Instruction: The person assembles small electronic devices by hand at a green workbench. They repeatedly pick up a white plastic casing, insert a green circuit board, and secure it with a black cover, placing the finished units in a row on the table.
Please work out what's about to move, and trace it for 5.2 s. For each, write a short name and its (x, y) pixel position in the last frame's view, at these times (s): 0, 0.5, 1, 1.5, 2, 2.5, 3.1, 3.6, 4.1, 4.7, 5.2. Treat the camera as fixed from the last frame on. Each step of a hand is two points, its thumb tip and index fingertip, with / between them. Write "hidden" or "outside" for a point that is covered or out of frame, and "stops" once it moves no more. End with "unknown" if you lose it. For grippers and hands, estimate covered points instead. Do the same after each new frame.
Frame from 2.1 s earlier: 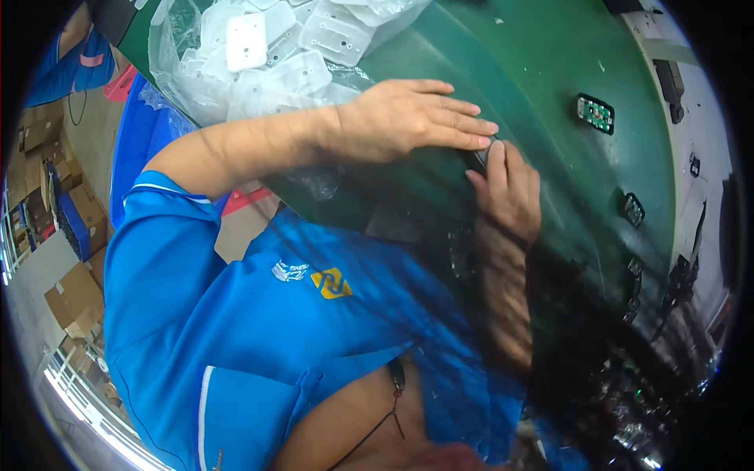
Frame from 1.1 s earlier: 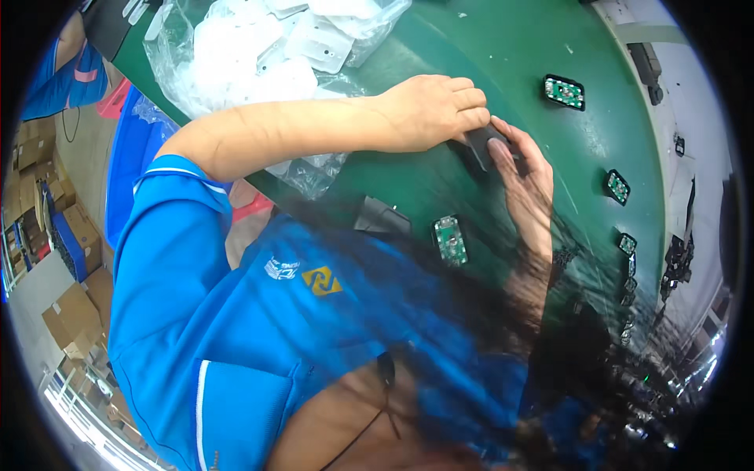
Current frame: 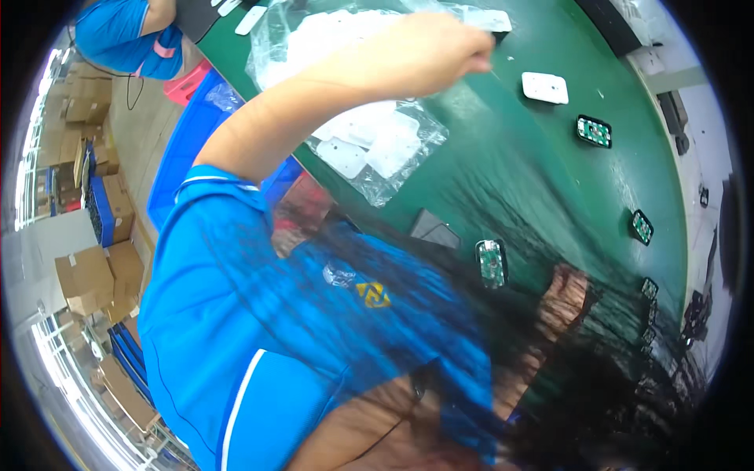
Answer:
white plastic cover: hidden hidden (508, 186) (553, 209) (543, 213) (546, 234) (559, 234) (553, 236) (542, 247) (520, 189) (531, 196)
black housing with circuit board: (594, 132) (594, 132) (594, 132) (594, 132) (594, 132) (594, 132) (594, 132) (594, 132) (594, 132) (594, 132) (568, 183)
small black button pin: hidden hidden (564, 245) (543, 232) (537, 219) (537, 234) (544, 232) (539, 233) (527, 207) (514, 184) (517, 186)
left hand: (486, 68)/(464, 60) (403, 81)/(425, 67) (493, 191)/(525, 178) (528, 230)/(545, 224) (522, 217)/(529, 207) (522, 235)/(534, 224) (533, 238)/(541, 229) (530, 238)/(530, 232) (527, 238)/(528, 240) (518, 168)/(522, 164) (561, 174)/(566, 159)
right hand: (560, 270)/(563, 272) (571, 269)/(575, 270) (574, 247)/(577, 243) (538, 241)/(545, 237) (537, 228)/(542, 232) (534, 237)/(537, 241) (545, 237)/(551, 239) (538, 246)/(546, 244) (532, 247)/(540, 242) (590, 129)/(606, 100) (543, 202)/(594, 174)

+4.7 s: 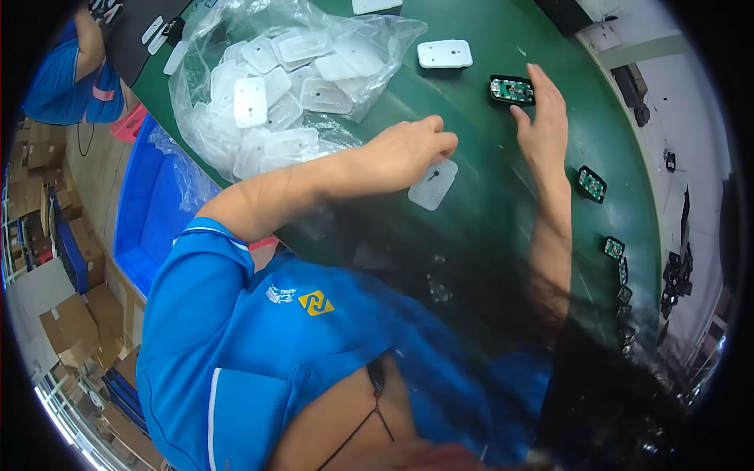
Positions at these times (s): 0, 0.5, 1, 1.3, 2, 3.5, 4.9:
white plastic cover: (432, 183) (425, 198) (425, 198) (425, 198) (425, 198) (470, 195) (519, 92)
black housing with circuit board: (512, 91) (485, 168) (456, 261) (460, 267) (460, 249) (501, 204) (512, 105)
small black button pin: (435, 174) (432, 180) (428, 187) (428, 187) (428, 187) (471, 187) hidden
left hand: (438, 158)/(441, 152) (474, 161)/(484, 142) (458, 246)/(476, 233) (444, 305)/(476, 220) (448, 288)/(476, 219) (450, 187)/(490, 168) (510, 87)/(495, 90)
right hand: (518, 102)/(532, 69) (461, 191)/(518, 152) (467, 273)/(481, 266) (474, 267)/(509, 265) (469, 250)/(478, 242) (502, 224)/(521, 199) (581, 287)/(586, 284)

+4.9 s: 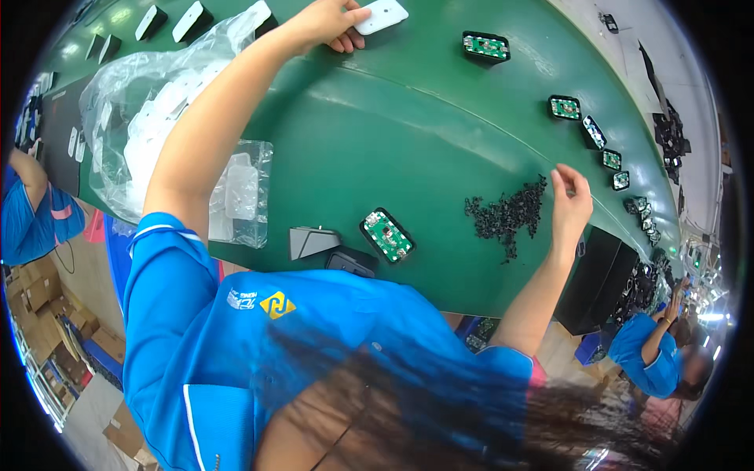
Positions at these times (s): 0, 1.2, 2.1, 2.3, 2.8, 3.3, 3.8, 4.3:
white plastic cover: (381, 15) (332, 16) stops
black housing with circuit board: (382, 31) (341, 33) stops
white plastic cover: hidden hidden (447, 198) (433, 193) (428, 163) (427, 170) (428, 176) (383, 138)
small black button pin: hidden hidden (464, 178) (442, 183) (415, 173) (418, 176) (419, 177) (384, 129)
left hand: (367, 15)/(358, 27) (217, 132)/(208, 113) (454, 187)/(452, 175) (434, 183)/(439, 171) (406, 179)/(413, 172) (412, 183)/(407, 174) (398, 177)/(406, 167) (376, 113)/(386, 107)
right hand: (556, 173)/(560, 168) (556, 188)/(559, 185) (469, 184)/(475, 177) (451, 190)/(461, 185) (429, 180)/(438, 182) (441, 179)/(472, 158) (431, 177)/(443, 168) (486, 55)/(484, 21)

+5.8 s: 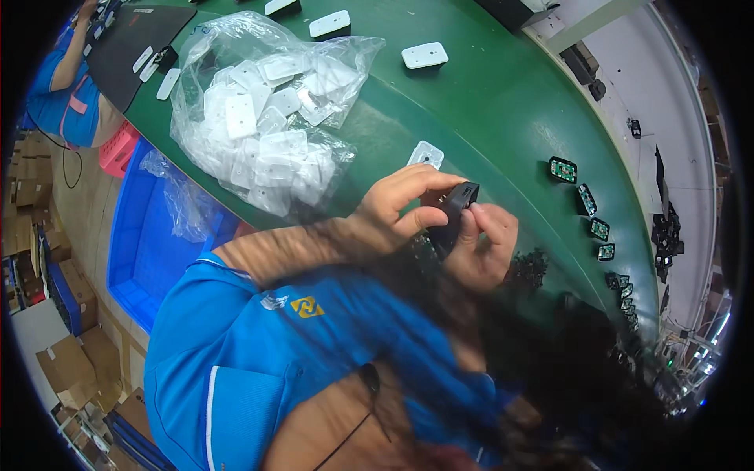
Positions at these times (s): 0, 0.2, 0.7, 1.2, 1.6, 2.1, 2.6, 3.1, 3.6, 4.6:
black housing with circuit board: (452, 214) (453, 200) (456, 217) (453, 215) (456, 217) (458, 218) (458, 224) (466, 223) (467, 236) (470, 232)
left hand: (446, 225)/(460, 181) (443, 224)/(455, 182) (444, 249)/(463, 190) (442, 239)/(460, 186) (441, 238)/(455, 186) (449, 245)/(468, 192) (447, 247)/(465, 194) (448, 221)/(464, 198) (459, 220)/(469, 211) (463, 242)/(477, 207)
right hand: (458, 213)/(468, 208) (457, 219)/(463, 214) (462, 222)/(471, 218) (450, 227)/(463, 220) (460, 221)/(473, 215) (460, 227)/(477, 219) (468, 228)/(476, 223) (462, 230)/(475, 226) (471, 244)/(485, 224) (467, 240)/(479, 237)

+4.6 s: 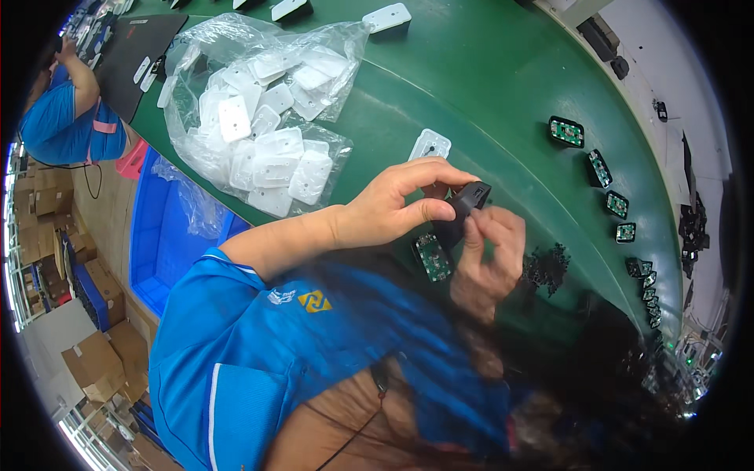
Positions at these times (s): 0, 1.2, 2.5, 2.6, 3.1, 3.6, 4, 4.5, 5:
white plastic cover: (430, 148) (456, 166) (485, 158) (492, 124) (469, 69) (483, 65) stops
black housing with circuit board: (463, 210) (503, 213) (482, 172) (492, 139) (468, 78) (484, 80) stops
white plastic cover: hidden hidden hidden hidden hidden hidden hidden (350, 125) (490, 252)
small black button pin: (431, 148) (458, 166) hidden hidden hidden hidden hidden hidden hidden
left hand: (453, 220)/(471, 181) (435, 173)/(459, 153) (461, 167)/(474, 139) (473, 129)/(473, 109) (460, 59)/(439, 57) (316, 98)/(316, 92) (342, 110)/(336, 84) (336, 126)/(350, 112) (497, 246)/(509, 228)
right hand: (461, 219)/(473, 214) (503, 226)/(516, 197) (494, 154)/(495, 137) (538, 152)/(544, 133) (580, 265)/(587, 259) (578, 258)/(582, 260) (583, 257)/(584, 254) (558, 245)/(568, 232) (515, 241)/(530, 220)

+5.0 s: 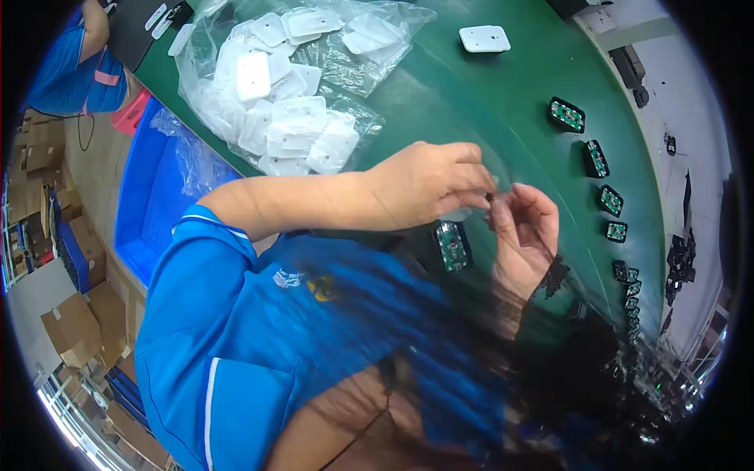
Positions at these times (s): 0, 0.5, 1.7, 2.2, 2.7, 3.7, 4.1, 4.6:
white plastic cover: (469, 207) (483, 199) (492, 207) (487, 182) (459, 153) stops
black housing with circuit board: (565, 115) (565, 115) (565, 115) (565, 115) (562, 113) (507, 264) (503, 255) (495, 241)
small black button pin: (489, 197) (490, 191) hidden (487, 176) (481, 166) (468, 147) stops
left hand: (478, 206)/(492, 190) (476, 198)/(493, 182) (483, 208)/(480, 205) (468, 154)/(477, 153) (457, 138)/(476, 131) (484, 277)/(512, 238) (473, 273)/(519, 217) (464, 263)/(505, 211)
right hand: (497, 205)/(514, 187) (492, 201)/(499, 201) (490, 214)/(510, 209) (486, 194)/(498, 184) (558, 125)/(575, 99) (504, 267)/(527, 263) (510, 248)/(534, 252) (497, 253)/(518, 228)

